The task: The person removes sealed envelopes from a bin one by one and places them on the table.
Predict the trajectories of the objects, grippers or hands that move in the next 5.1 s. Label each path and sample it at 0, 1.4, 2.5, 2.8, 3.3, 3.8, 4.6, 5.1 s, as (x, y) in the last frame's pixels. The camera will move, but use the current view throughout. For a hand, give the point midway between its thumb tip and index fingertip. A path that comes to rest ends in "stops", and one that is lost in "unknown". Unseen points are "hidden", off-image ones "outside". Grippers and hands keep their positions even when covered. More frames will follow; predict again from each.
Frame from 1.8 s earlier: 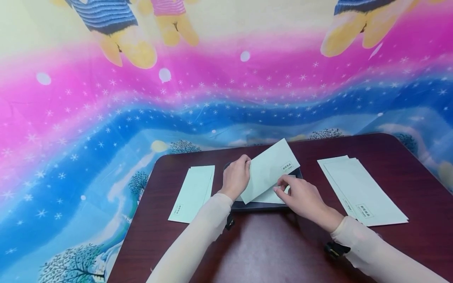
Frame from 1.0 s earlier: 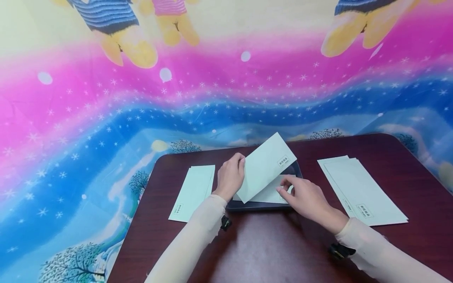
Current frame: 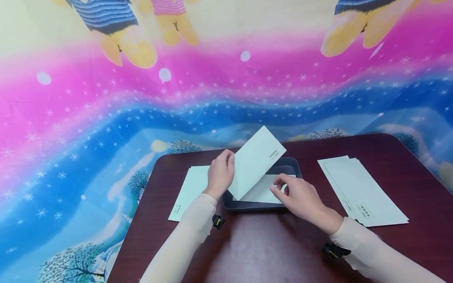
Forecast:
pale green envelope: (251, 162) (235, 167) (224, 172) (221, 175) (216, 178) (211, 181) (200, 183) (198, 185)
left hand: (236, 156) (221, 162) (210, 168) (208, 170) (202, 175) (196, 177) (185, 181) (183, 184)
right hand: (275, 188) (268, 188) (262, 193) (260, 194) (257, 196) (254, 198) (245, 199) (243, 201)

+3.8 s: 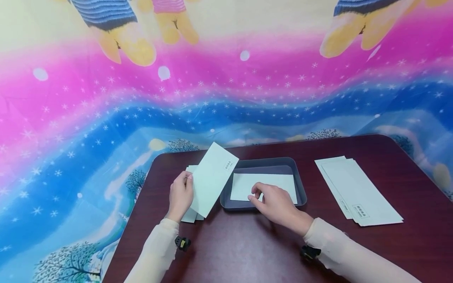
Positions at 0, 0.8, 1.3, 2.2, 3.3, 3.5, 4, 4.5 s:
pale green envelope: (209, 180) (198, 182) (196, 184) (192, 190) (189, 193) stops
left hand: (194, 176) (183, 180) (181, 183) (176, 187) (175, 193) (175, 193) stops
right hand: (252, 198) (243, 199) (241, 200) (235, 205) (227, 210) (226, 210) (224, 212) (223, 213)

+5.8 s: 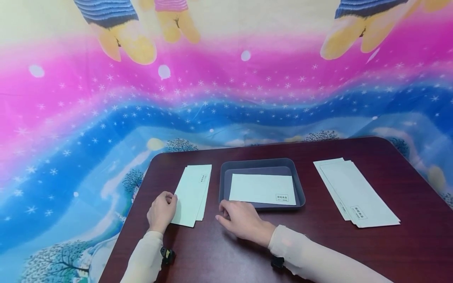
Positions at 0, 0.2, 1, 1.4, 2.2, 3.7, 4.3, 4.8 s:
left hand: (176, 197) (177, 196) (184, 186) (188, 180) (202, 176) (225, 180) (232, 181) (233, 181)
right hand: (221, 216) (222, 213) (230, 203) (237, 198) (249, 192) (263, 183) (267, 181) (268, 183)

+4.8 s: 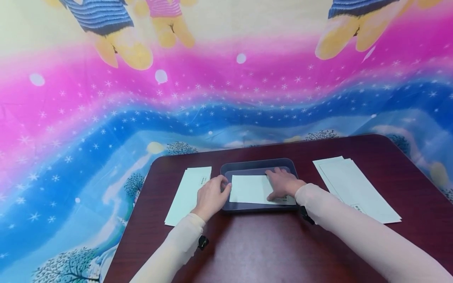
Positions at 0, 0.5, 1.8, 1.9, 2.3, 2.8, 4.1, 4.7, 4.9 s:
pale green envelope: (262, 189) (262, 188) (263, 189) (263, 189) (264, 187) (266, 182) (275, 181) (284, 181) (288, 181)
left hand: (232, 184) (232, 185) (237, 188) (238, 188) (237, 187) (238, 185) (242, 184) (246, 183) (249, 183)
right hand: (267, 186) (268, 186) (268, 178) (269, 177) (268, 174) (268, 169) (281, 167) (292, 166) (296, 165)

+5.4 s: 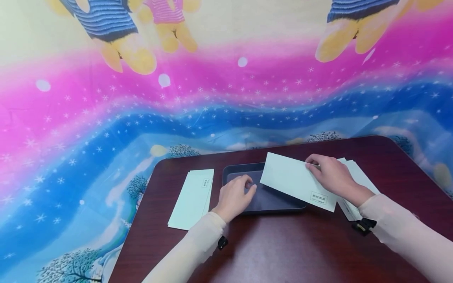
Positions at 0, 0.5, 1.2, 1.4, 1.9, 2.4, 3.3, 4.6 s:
pale green envelope: (299, 181) (309, 182) (319, 182) (322, 182) (330, 182) (340, 182) (355, 186) hidden
left hand: (257, 185) (263, 186) (270, 189) (272, 189) (278, 189) (283, 190) (293, 194) unknown
right hand: (309, 166) (320, 167) (334, 168) (339, 168) (350, 169) (362, 170) (381, 178) unknown

